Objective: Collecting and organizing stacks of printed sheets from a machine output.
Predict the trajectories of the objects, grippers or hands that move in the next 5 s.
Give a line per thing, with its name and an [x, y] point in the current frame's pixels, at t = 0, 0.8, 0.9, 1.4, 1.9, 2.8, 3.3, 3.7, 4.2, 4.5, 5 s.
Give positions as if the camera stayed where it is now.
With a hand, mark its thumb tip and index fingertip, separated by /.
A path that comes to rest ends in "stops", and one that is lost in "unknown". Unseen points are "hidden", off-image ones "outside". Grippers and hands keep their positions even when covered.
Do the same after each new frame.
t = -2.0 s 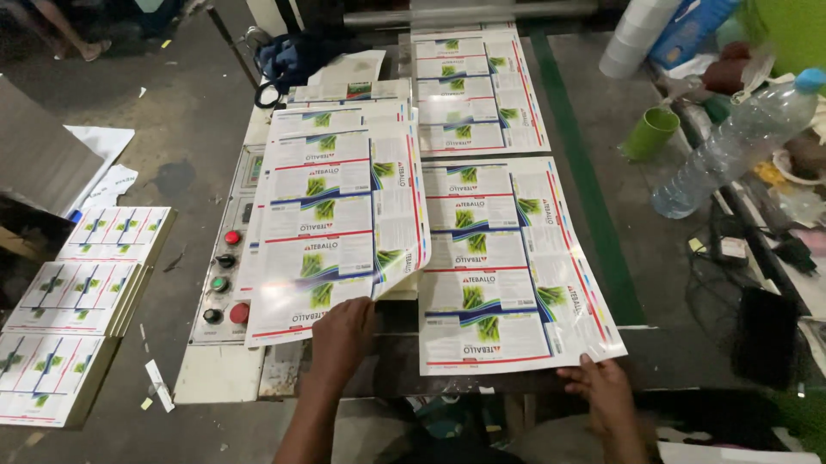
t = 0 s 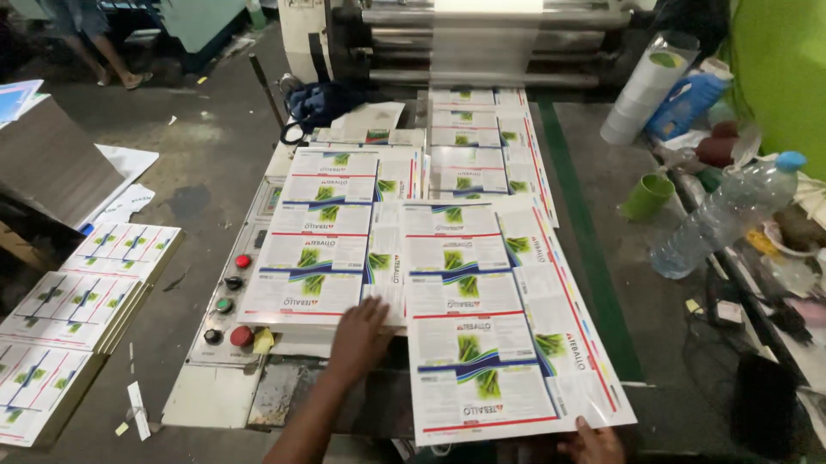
printed label sheet: hidden [498, 257] [499, 252] [473, 129] [473, 129] [473, 129] [473, 129] [473, 129] [473, 129] [473, 129] hidden
printed label sheet: [336, 232] [344, 228] [346, 227] [408, 294] [503, 317] [506, 295] [484, 175] stops
printed label sheet: hidden hidden hidden [333, 225] [333, 225] [355, 243] [371, 292] [438, 323] [461, 313] [477, 307] [509, 294]
printed label sheet: hidden hidden hidden hidden hidden hidden [300, 223] [300, 223] [334, 235] [337, 233] [347, 231]
left hand: [395, 333]/[389, 311] [357, 316]/[357, 313] [357, 314]/[360, 308] [471, 405]/[466, 389] [381, 327]/[372, 300] [365, 323]/[368, 321] [433, 391]/[433, 382] [422, 346]/[421, 343] [375, 322]/[362, 311] [356, 294]/[352, 299] [356, 322]/[359, 317]

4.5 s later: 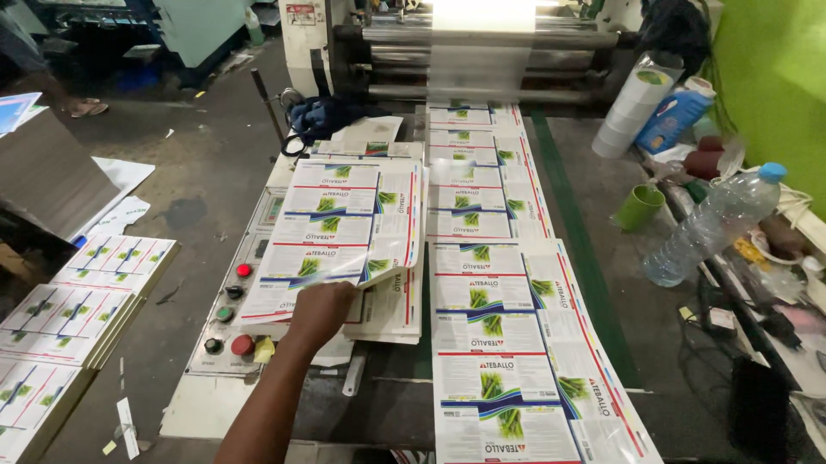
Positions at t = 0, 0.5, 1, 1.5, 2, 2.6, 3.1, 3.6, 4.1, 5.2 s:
printed label sheet: [478, 302] [509, 288] [493, 160] [493, 160] [493, 160] [493, 160] [493, 160] [493, 160] [493, 160] hidden
printed label sheet: [341, 232] [350, 231] [340, 233] [411, 307] [517, 331] [521, 321] [504, 273] [488, 133] stops
printed label sheet: hidden hidden hidden [324, 226] [324, 226] [361, 229] [349, 235] [416, 272] [461, 319] [512, 292]
printed label sheet: hidden hidden hidden hidden hidden hidden hidden [325, 225] [325, 225] [354, 246]
left hand: [353, 297]/[349, 302] [353, 325]/[357, 320] [355, 302]/[353, 294] [455, 393]/[446, 373] [372, 336]/[360, 310] [355, 309]/[346, 313] [327, 286]/[326, 281] [461, 383]/[457, 377] [394, 343]/[389, 328] [383, 339]/[373, 338]

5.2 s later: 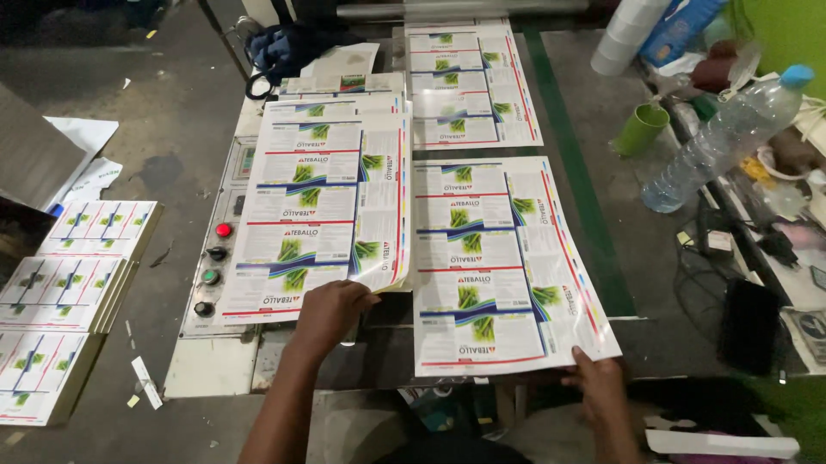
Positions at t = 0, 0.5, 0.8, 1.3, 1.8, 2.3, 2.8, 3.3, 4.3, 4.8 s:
printed label sheet: [501, 258] [446, 68] [446, 68] [446, 68] [446, 68] [446, 68] [446, 68] [446, 68] hidden hidden
printed label sheet: [323, 213] [316, 209] [345, 230] [368, 253] [410, 254] [513, 260] [486, 209] [404, 15] stops
printed label sheet: hidden hidden hidden [269, 221] [269, 221] [318, 208] [303, 231] [382, 273] hidden hidden
left hand: [375, 299]/[365, 298] [315, 256]/[315, 255] [432, 312]/[428, 305] [447, 346]/[441, 327] [404, 323]/[400, 308] [349, 305]/[352, 292] [345, 306]/[346, 297] [470, 354]/[467, 334] [373, 326]/[357, 282] [353, 294]/[350, 271]
right hand: [578, 349]/[576, 344] [566, 322]/[567, 312] [496, 345]/[490, 333] [503, 342]/[492, 332] [526, 327]/[520, 320] [608, 358]/[602, 353] [568, 304]/[562, 299] [482, 339]/[469, 334] unknown

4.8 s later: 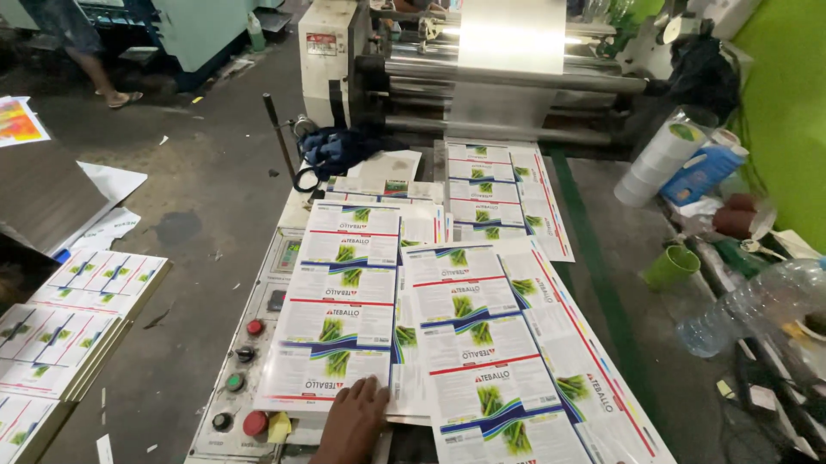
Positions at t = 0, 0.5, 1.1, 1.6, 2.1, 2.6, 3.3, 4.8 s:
printed label sheet: hidden [560, 364] [551, 285] [543, 237] [561, 212] [561, 212] [561, 212] hidden
printed label sheet: [342, 296] [372, 301] [398, 308] [402, 294] [413, 312] [483, 353] [559, 310] [623, 222]
printed label sheet: hidden hidden hidden hidden hidden [336, 298] [385, 304] [548, 352]
left hand: [384, 420]/[383, 391] [378, 415]/[380, 395] [365, 403]/[367, 400] [377, 376]/[374, 373] [392, 388]/[388, 376] [473, 446]/[476, 426] [400, 422]/[388, 382] [432, 428]/[421, 386]

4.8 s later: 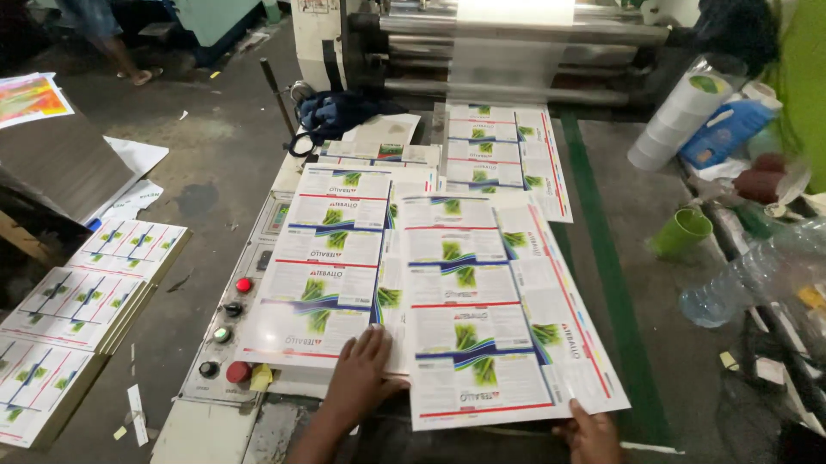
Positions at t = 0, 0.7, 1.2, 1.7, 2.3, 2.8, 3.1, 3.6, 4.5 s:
printed label sheet: [497, 303] [517, 263] [509, 151] [509, 151] [509, 151] [509, 151] [509, 151] [509, 151] hidden
printed label sheet: [336, 258] [348, 262] [337, 260] [416, 303] [532, 330] [524, 296] [516, 260] [489, 163] [489, 163]
printed label sheet: hidden hidden hidden [299, 261] [342, 267] [347, 258] [343, 258] [377, 307] [537, 337]
printed label sheet: hidden hidden hidden hidden hidden hidden hidden [281, 261] [334, 261]
left hand: [401, 379]/[393, 340] [370, 358]/[366, 356] [342, 329]/[339, 320] [448, 407]/[447, 382] [370, 377]/[365, 361] [358, 357]/[358, 351] [328, 335]/[327, 325] [444, 400]/[444, 385] [358, 369]/[358, 359]
right hand: [570, 400]/[569, 390] [561, 349]/[558, 342] [529, 365]/[524, 356] [503, 382]/[500, 371] [610, 411]/[617, 392] [580, 392]/[577, 387] [569, 334]/[568, 329] [478, 404]/[475, 379] [630, 435]/[637, 412]

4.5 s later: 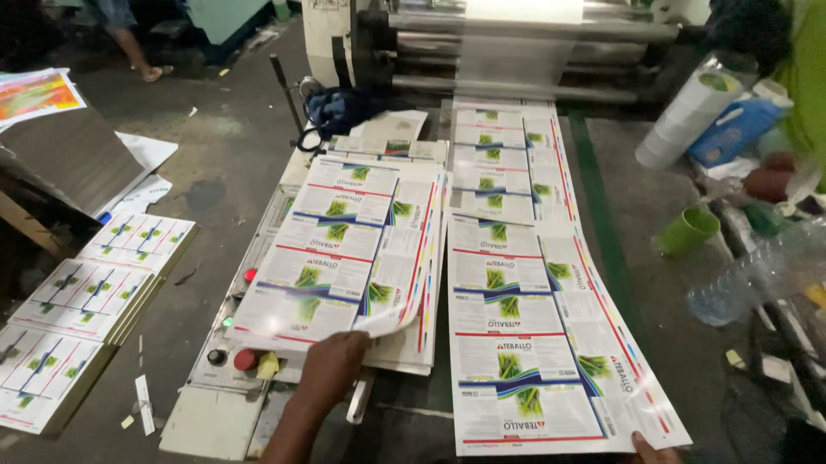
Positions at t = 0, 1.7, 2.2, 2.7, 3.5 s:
printed label sheet: [542, 329] [516, 193] stops
printed label sheet: [343, 251] [458, 307] hidden hidden [521, 243]
printed label sheet: hidden [319, 268] [338, 256] [340, 258] [359, 284]
left hand: [365, 358]/[365, 348] [399, 386]/[401, 360] [345, 357]/[351, 345] [352, 334]/[349, 334] [411, 383]/[415, 367]
right hand: [633, 431]/[640, 409] [549, 387]/[551, 373] unknown

